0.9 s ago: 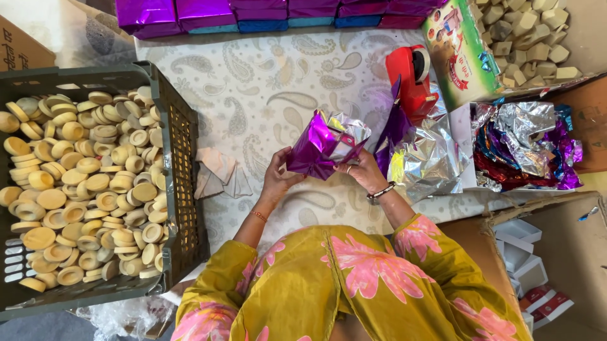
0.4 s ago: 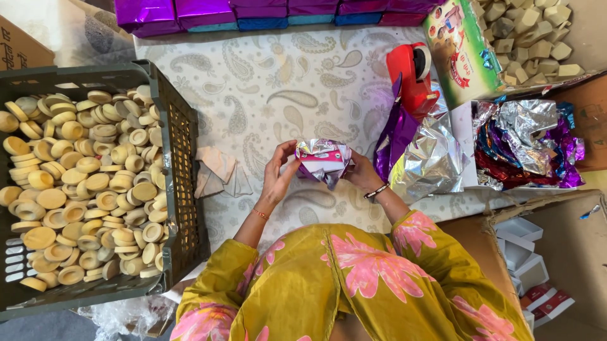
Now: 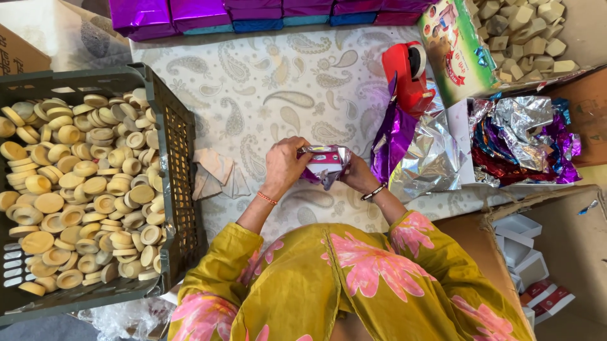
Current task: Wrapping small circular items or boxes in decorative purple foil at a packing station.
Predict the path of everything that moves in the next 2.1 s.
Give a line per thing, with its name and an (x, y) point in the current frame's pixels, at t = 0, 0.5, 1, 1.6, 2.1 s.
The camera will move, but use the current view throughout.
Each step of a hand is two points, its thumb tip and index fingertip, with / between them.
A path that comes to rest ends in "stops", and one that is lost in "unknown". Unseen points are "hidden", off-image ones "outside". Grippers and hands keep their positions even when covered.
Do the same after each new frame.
left hand: (309, 156)/(307, 150) (302, 145)/(296, 134) (301, 154)/(301, 151) (299, 183)/(309, 174) (335, 183)/(326, 169)

